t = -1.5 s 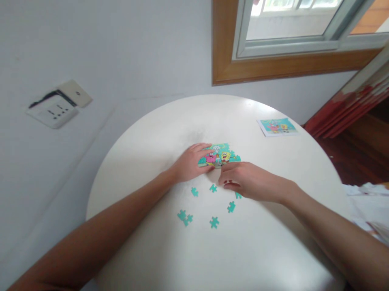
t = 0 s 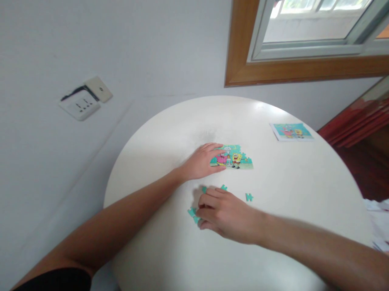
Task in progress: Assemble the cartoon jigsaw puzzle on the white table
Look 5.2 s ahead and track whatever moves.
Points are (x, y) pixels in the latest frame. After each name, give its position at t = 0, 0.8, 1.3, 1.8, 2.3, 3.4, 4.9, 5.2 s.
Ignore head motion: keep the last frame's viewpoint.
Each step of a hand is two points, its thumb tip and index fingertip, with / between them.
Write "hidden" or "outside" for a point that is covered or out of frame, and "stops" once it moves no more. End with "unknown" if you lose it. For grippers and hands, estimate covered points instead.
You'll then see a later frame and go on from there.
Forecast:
teal jigsaw piece: (198, 219) (248, 145) (242, 150) stops
teal jigsaw piece: (191, 213) (191, 213) (191, 213) (191, 213) (191, 213) (196, 222) (247, 149) (249, 149)
right hand: (198, 228)/(200, 220) (248, 142)/(247, 143) (244, 147)/(242, 149) (244, 142)/(243, 145) (199, 221)/(194, 216) (196, 222)/(196, 223) (247, 148)/(246, 148) (254, 143)/(251, 146)

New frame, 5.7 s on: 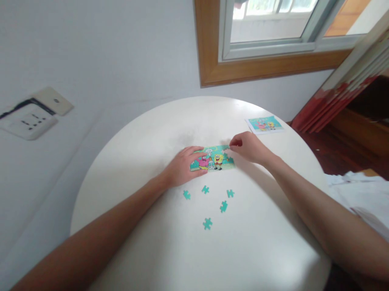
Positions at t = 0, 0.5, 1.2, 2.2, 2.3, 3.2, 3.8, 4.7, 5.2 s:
teal jigsaw piece: (207, 223) (207, 223) (207, 224) (226, 151) stops
teal jigsaw piece: (205, 189) (205, 189) (205, 189) (205, 189) (205, 189) (205, 189) (207, 189) (228, 148) (229, 153)
left hand: (207, 171)/(209, 155) (204, 161)/(206, 153) (201, 160)/(206, 154) (207, 164)/(208, 155) (206, 164)/(208, 156) (207, 170)/(209, 154) (201, 168)/(209, 155) (206, 170)/(208, 155) (206, 170)/(209, 155)
right hand: (233, 148)/(230, 149) (214, 186)/(214, 191) (210, 229)/(211, 225) (227, 149)/(225, 151) (227, 150)/(224, 152) (228, 150)/(224, 152) (211, 192)/(211, 193) (228, 148)/(229, 149) (230, 153)/(229, 154)

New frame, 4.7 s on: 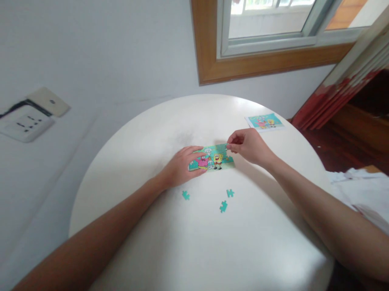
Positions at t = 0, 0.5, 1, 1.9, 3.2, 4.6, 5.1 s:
teal jigsaw piece: (227, 147) (229, 152) (230, 155) (229, 155) (229, 155) (229, 155) hidden
teal jigsaw piece: (223, 206) (223, 206) (223, 206) (220, 212) (228, 149) (227, 149) hidden
teal jigsaw piece: (230, 193) (230, 193) (230, 193) (230, 193) (230, 193) (228, 196) (211, 170)
left hand: (205, 170)/(207, 155) (205, 170)/(208, 155) (206, 170)/(208, 154) (205, 170)/(208, 155) (206, 170)/(208, 155) (191, 149)/(195, 144) (195, 152)/(199, 152)
right hand: (227, 147)/(228, 148) (229, 152)/(229, 153) (229, 153)/(229, 153) (227, 208)/(225, 214) (229, 147)/(225, 150) (234, 192)/(229, 196) (215, 172)/(215, 173)

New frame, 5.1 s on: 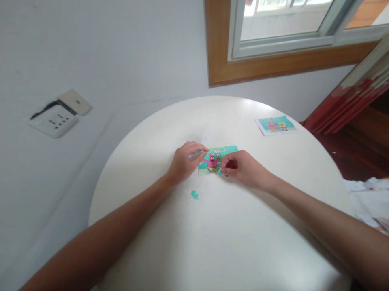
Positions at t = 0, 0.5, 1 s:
teal jigsaw piece: (220, 171) (214, 164) (199, 151)
left hand: (205, 153)/(208, 152) (212, 162)/(213, 161) (199, 152)/(200, 151)
right hand: (225, 173)/(224, 174) (217, 165)/(217, 166) (222, 161)/(220, 164)

